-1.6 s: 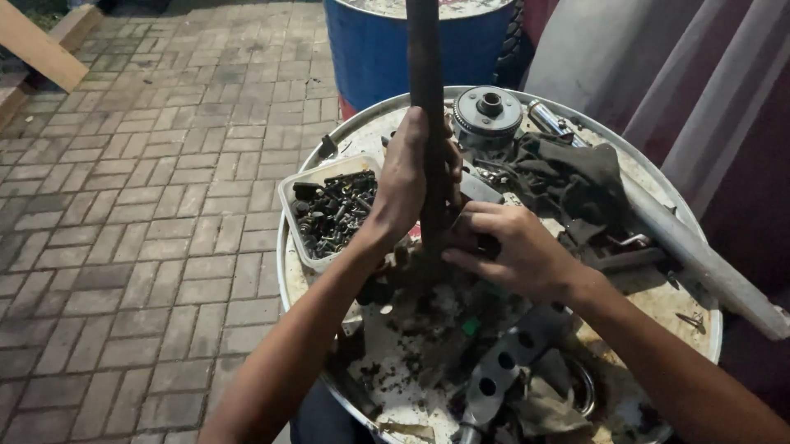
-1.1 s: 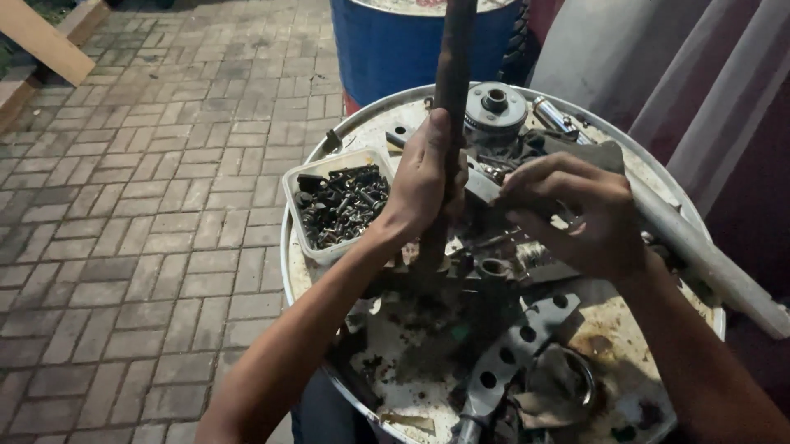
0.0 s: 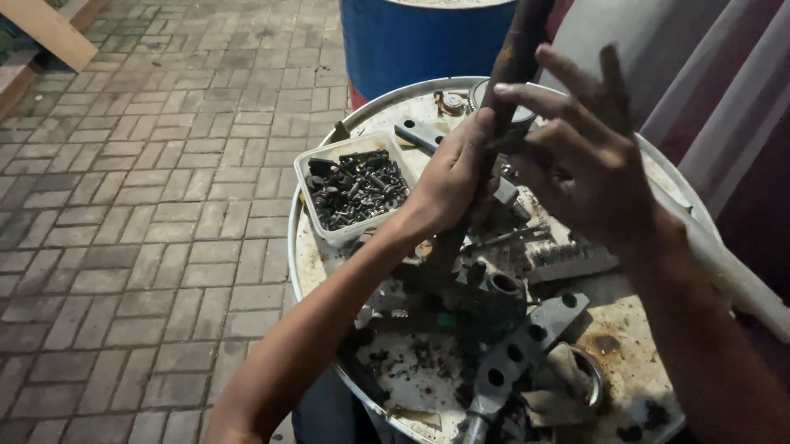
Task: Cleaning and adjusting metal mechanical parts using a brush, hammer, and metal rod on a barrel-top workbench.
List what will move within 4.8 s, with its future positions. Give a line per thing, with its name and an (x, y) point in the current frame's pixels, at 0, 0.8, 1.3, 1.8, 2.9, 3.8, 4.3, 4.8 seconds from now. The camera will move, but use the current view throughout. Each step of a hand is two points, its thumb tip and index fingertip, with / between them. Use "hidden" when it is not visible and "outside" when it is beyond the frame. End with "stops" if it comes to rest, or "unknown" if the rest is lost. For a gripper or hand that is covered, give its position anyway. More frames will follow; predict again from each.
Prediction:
rusty steering stem with metal clamp: (484, 154) (473, 171) (485, 190) (483, 208) (508, 242) (470, 276) (463, 286) (460, 295)
small gray piece of sandpaper: (506, 144) (461, 60) (511, 60) (535, 70) (591, 165) (539, 216) (529, 249) (525, 272)
left hand: (488, 122)/(513, 136) (466, 181)/(456, 179) (419, 274)/(430, 222) (395, 249)/(421, 229) (399, 235)/(397, 232) (387, 223)/(382, 231) (378, 221)/(374, 225) (378, 219)/(377, 228)
right hand: (511, 142)/(529, 162) (471, 62)/(490, 73) (521, 60)/(542, 77) (539, 81)/(550, 76) (596, 174)/(602, 182) (536, 228)/(549, 236) (525, 258)/(536, 263) (522, 276)/(532, 281)

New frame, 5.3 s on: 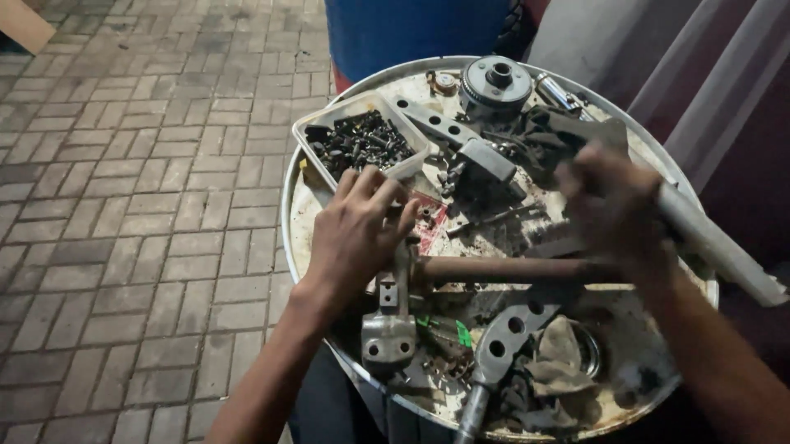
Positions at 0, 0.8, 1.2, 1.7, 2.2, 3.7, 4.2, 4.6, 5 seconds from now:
rusty steering stem with metal clamp: (475, 269) (525, 264) (512, 251) (477, 255) (477, 255) (450, 263) (442, 261) stops
gray wire brush: (562, 241) (562, 241) (571, 223) (566, 224) (553, 224) (461, 290) (472, 253) (467, 269) (463, 273)
small gray piece of sandpaper: (542, 225) (570, 194) stops
left hand: (418, 208)/(400, 202) (472, 283)/(457, 281) (474, 276)/(453, 261) (467, 189)/(447, 203) (465, 180)/(439, 189) (429, 166)/(415, 168) (438, 181)/(426, 180) (439, 180)/(424, 179) (438, 186)/(425, 182)
right hand: (571, 164)/(581, 198) (659, 189)/(636, 177) (631, 228)/(605, 204) (611, 225)/(608, 208) (589, 221)/(589, 211) (470, 243)/(480, 241) (474, 200)/(487, 201) (471, 219)/(480, 223) (475, 216)/(483, 216)

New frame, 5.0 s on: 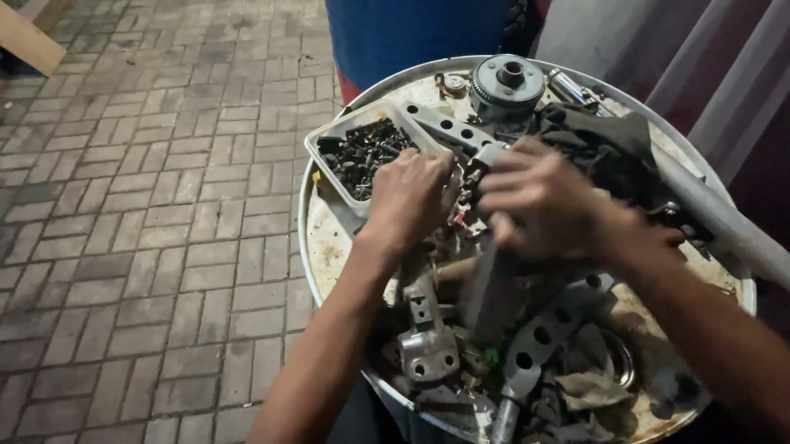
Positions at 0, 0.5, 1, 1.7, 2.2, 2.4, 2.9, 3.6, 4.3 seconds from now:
rusty steering stem with metal clamp: (459, 270) (450, 269) (487, 264) (482, 265) (478, 266) (475, 267) (455, 266) (454, 270) (496, 264)
gray wire brush: (485, 281) (478, 285) (557, 222) (524, 258) (510, 289) (510, 283) (481, 293) (475, 262) (496, 186)
left hand: (454, 192)/(441, 188) (450, 159)/(454, 147) (459, 136)/(464, 143) (409, 188)/(388, 224) (430, 225)/(400, 246) (429, 221)/(399, 241) (424, 132)/(413, 150) (448, 174)/(433, 181) (449, 170)/(433, 175)
right hand: (495, 222)/(503, 221) (484, 240)/(495, 236) (593, 144)/(578, 183) (516, 235)/(547, 202) (499, 247)/(522, 243) (490, 230)/(510, 232) (468, 247)/(477, 240) (464, 228)/(473, 224) (504, 143)/(511, 164)

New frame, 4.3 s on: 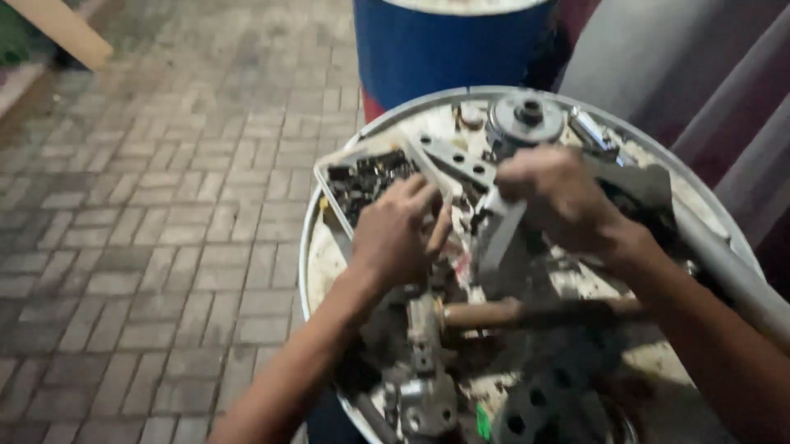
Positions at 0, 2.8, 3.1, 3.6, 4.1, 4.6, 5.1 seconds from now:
rusty steering stem with metal clamp: (494, 316) (510, 314) stops
gray wire brush: (500, 234) (549, 280) (554, 281) (563, 215) (576, 227) (583, 211) (632, 226)
left hand: (452, 213)/(437, 216) (483, 289)/(486, 267) (477, 261)/(473, 255) (498, 299)/(503, 252) (510, 316)/(495, 283) (504, 309)/(488, 289) (422, 201)/(414, 237)
right hand: (509, 193)/(517, 212) (724, 378)/(713, 307) (581, 314)/(594, 273) (626, 188)/(637, 141) (630, 176)/(556, 196) (638, 200)/(560, 186) (604, 240)/(585, 237)

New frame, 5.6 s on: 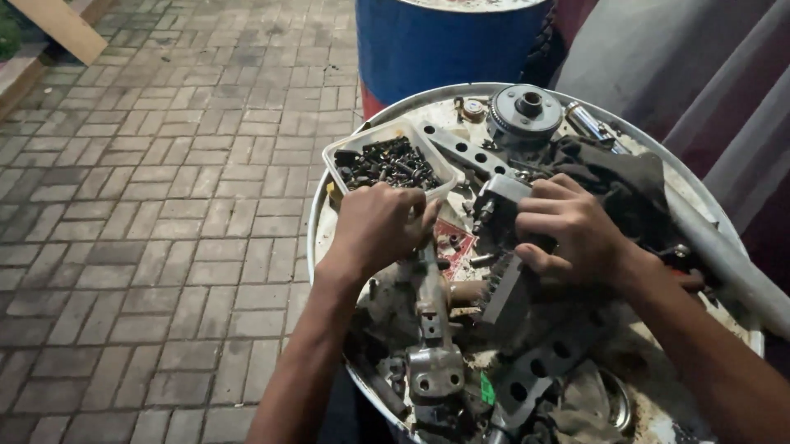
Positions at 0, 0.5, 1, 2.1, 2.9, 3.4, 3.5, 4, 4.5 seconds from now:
rusty steering stem with metal clamp: (469, 294) (469, 291) (521, 289) (512, 294) (459, 299) (513, 292) (513, 300) (444, 303) (514, 292)
gray wire brush: (504, 281) (508, 271) (498, 266) (479, 259) (483, 294) (478, 274) (478, 266) (472, 307) (481, 303)
left hand: (438, 214)/(417, 224) (437, 225)/(417, 226) (433, 219)/(413, 221) (438, 215)/(426, 218) (448, 212)/(430, 203) (450, 219)/(433, 218) (452, 216)/(434, 216) (441, 226)/(430, 219) (443, 222)/(427, 224)
right hand: (514, 255)/(528, 245) (519, 251)/(532, 233) (486, 222)/(496, 217) (456, 234)/(465, 228) (468, 253)/(485, 249) (466, 235)/(480, 237) (468, 223)/(481, 226) (454, 257)/(458, 256) (461, 249)/(462, 251)

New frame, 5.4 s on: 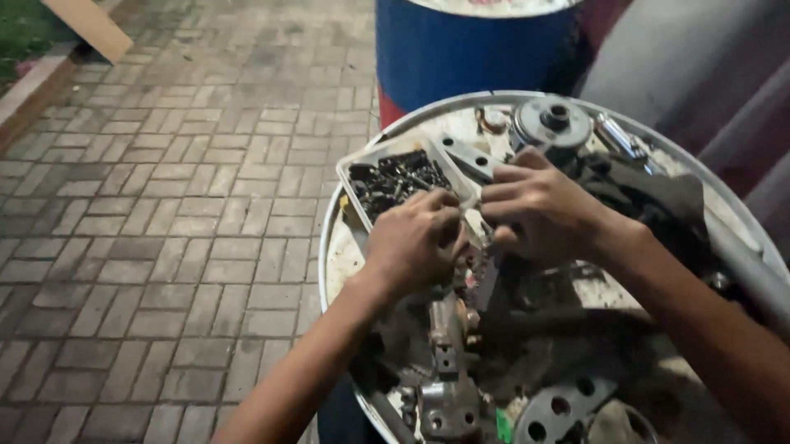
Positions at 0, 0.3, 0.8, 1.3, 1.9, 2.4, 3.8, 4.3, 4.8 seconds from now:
rusty steering stem with metal clamp: (525, 324) (527, 326) (533, 327) (457, 332) (479, 323) (501, 324) (496, 325) (490, 326) (484, 323)
gray wire brush: (488, 271) (515, 273) (507, 307) (505, 357) (512, 312) (545, 288) (530, 292) (520, 330) (522, 375)
right hand: (486, 241)/(495, 240) (517, 223)/(528, 229) (491, 265)/(502, 264) (482, 305)/(491, 303) (499, 272)/(500, 263) (540, 248)/(542, 252) (531, 259)/(545, 257) (512, 298)/(509, 287) (512, 338)/(502, 318)

